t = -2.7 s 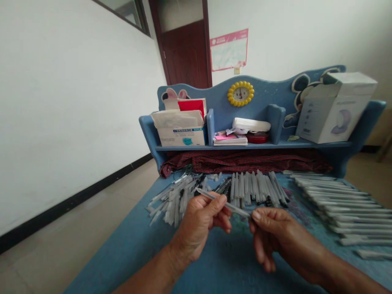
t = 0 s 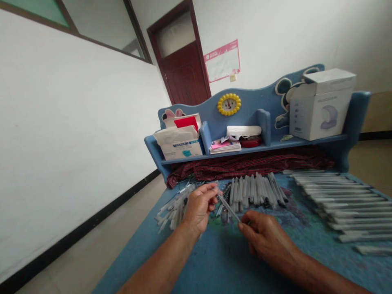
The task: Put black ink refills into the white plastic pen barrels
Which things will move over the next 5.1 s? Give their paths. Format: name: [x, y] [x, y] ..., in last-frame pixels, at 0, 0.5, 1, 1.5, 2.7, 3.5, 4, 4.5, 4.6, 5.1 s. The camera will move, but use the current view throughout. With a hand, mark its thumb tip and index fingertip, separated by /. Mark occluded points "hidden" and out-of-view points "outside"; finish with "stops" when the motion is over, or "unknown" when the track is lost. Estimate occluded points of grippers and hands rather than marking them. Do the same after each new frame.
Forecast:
translucent white pen with black refill: [231, 210] [231, 211] [233, 212] [235, 218] [255, 213] hidden hidden hidden hidden hidden
left hand: [218, 190]/[218, 186] [220, 190]/[219, 194] [221, 196]/[219, 200] [225, 201]/[219, 205] [233, 203]/[235, 208] [238, 209]/[237, 210] [221, 197]/[220, 199] [216, 196]/[216, 198] [214, 195]/[216, 198] [216, 181]/[214, 180]
right hand: [241, 225]/[242, 236] [243, 225]/[244, 235] [243, 223]/[247, 230] [244, 227]/[246, 236] [273, 215]/[279, 222] unknown

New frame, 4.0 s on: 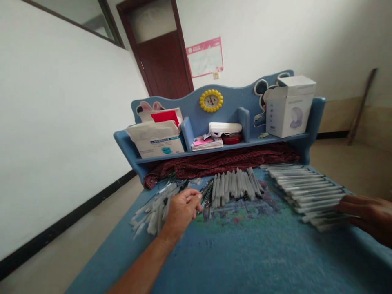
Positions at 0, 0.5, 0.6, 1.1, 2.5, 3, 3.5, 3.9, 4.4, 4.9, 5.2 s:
small clear pen tip: hidden hidden hidden hidden [211, 213] [215, 215] [219, 215] [221, 216] [223, 223] [212, 227] [211, 220]
translucent white pen barrel: hidden hidden hidden hidden [246, 183] [250, 185] [259, 165] [240, 182] [236, 188] [231, 206] [231, 210]
left hand: [202, 196]/[202, 198] [197, 195]/[198, 197] [196, 194]/[198, 197] [198, 180]/[197, 180] [213, 217]/[210, 215] [216, 220]/[214, 218] [218, 222]/[217, 220] [220, 224]/[219, 223] [222, 231]/[220, 228] [212, 231]/[212, 234] [210, 225]/[211, 228]

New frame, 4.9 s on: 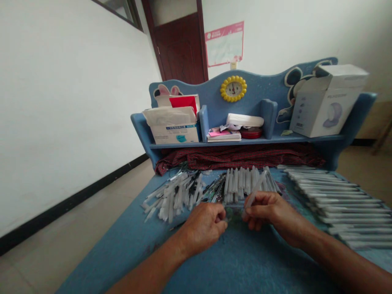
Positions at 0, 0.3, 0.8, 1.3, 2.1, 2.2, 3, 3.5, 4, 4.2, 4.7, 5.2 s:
small clear pen tip: [226, 220] [225, 213] [221, 200] [215, 193] [213, 199] [213, 199] hidden hidden hidden hidden hidden hidden
translucent white pen barrel: [250, 203] [248, 207] [239, 203] [232, 207] [228, 210] [228, 210] [225, 211] [213, 205] [194, 178] [198, 180] [204, 189] [214, 209]
black ink refill: [176, 226] [176, 226] [176, 226] [176, 226] [176, 226] [176, 226] [176, 226] [176, 226] [176, 226] [185, 229] [233, 231] [250, 206]
translucent white pen barrel: [192, 219] [192, 219] [192, 219] [192, 219] [192, 219] [192, 219] [192, 219] [192, 219] [192, 219] [192, 219] [209, 222] [208, 246]
left hand: [226, 225]/[225, 228] [224, 218]/[225, 221] [221, 202]/[221, 202] [213, 194]/[217, 190] [214, 196]/[214, 197] [215, 196]/[215, 198] [211, 205]/[211, 205] [199, 212]/[203, 212] [186, 189]/[187, 189] [189, 191]/[190, 191] [196, 198]/[196, 198] [204, 215]/[205, 214]
right hand: [247, 213]/[247, 213] [248, 218]/[247, 217] [251, 227]/[253, 234] [249, 231]/[256, 241] [242, 224]/[249, 237] [241, 226]/[248, 238] [239, 221]/[247, 228] [216, 204]/[221, 197] [208, 214]/[207, 217] [212, 219]/[211, 222] [267, 225]/[261, 231] [290, 199]/[286, 207]

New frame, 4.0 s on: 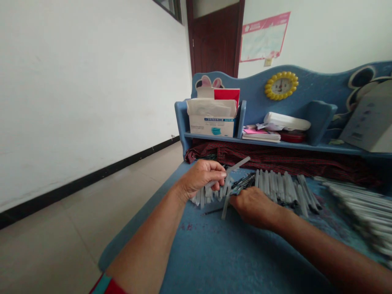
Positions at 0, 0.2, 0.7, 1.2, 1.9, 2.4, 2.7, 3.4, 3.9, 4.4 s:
translucent white pen barrel: [234, 167] [237, 170] [242, 180] [252, 201] [254, 206] [257, 200] [254, 192] [260, 200] [264, 204] [264, 205]
black ink refill: [216, 211] [222, 212] [280, 226] [306, 207] [303, 212] [283, 202] hidden hidden hidden hidden
translucent white pen barrel: [226, 203] [226, 203] [250, 212] [244, 232] stops
left hand: [226, 176]/[226, 177] [229, 179]/[228, 179] [234, 187]/[233, 187] [242, 205]/[241, 204] [242, 210]/[242, 209] [247, 205]/[246, 206] [247, 199]/[246, 197] [249, 205]/[249, 204] [251, 208]/[251, 207] [250, 208]/[250, 208]
right hand: [240, 205]/[237, 208] [244, 211]/[240, 213] [310, 230]/[299, 235] [344, 209]/[337, 217] [335, 213]/[326, 219] [295, 205]/[297, 211] [306, 206]/[305, 211] [292, 208]/[291, 209] [292, 210]/[291, 213] [293, 212]/[290, 215]

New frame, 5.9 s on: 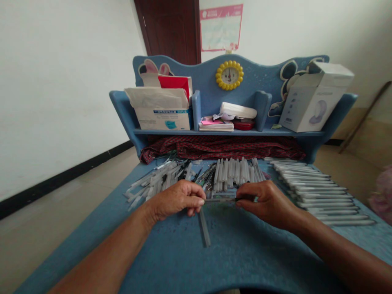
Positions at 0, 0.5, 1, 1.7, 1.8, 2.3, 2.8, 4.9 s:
translucent white pen barrel: [219, 200] [222, 198] [222, 198] [223, 196] [223, 197] [224, 195] [225, 195] [335, 214]
left hand: [204, 205]/[204, 207] [207, 204]/[206, 205] [208, 204]/[207, 205] [209, 202]/[208, 202] [209, 202]/[208, 202] [209, 202]/[208, 202] [211, 202]/[210, 201] [219, 197]/[218, 192]
right hand: [241, 202]/[239, 206] [242, 199]/[238, 202] [242, 199]/[240, 204] [240, 193]/[242, 199] [240, 194]/[242, 198] [241, 190]/[244, 202] [241, 191]/[244, 200] [345, 204]/[342, 212]

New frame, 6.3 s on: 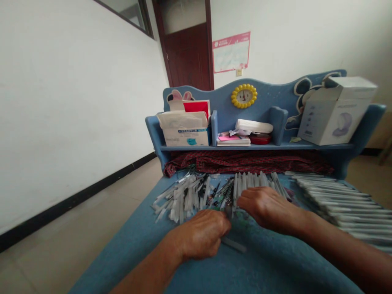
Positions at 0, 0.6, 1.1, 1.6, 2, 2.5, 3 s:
translucent white pen barrel: [232, 243] hidden hidden [205, 198] [219, 199] [213, 198] [204, 186]
black ink refill: hidden hidden hidden [246, 184] [244, 180] [230, 181] [214, 194]
left hand: [214, 240]/[221, 245] [194, 220]/[202, 223] [195, 212]/[200, 215] [215, 206]/[215, 205] [219, 209]/[219, 209] [217, 205]/[217, 206] [208, 189]/[208, 187]
right hand: [247, 205]/[247, 213] [223, 201]/[225, 206] [229, 197]/[231, 203] [262, 173]/[261, 173] [260, 170]/[260, 171] [242, 169]/[244, 172] [219, 189]/[217, 189]

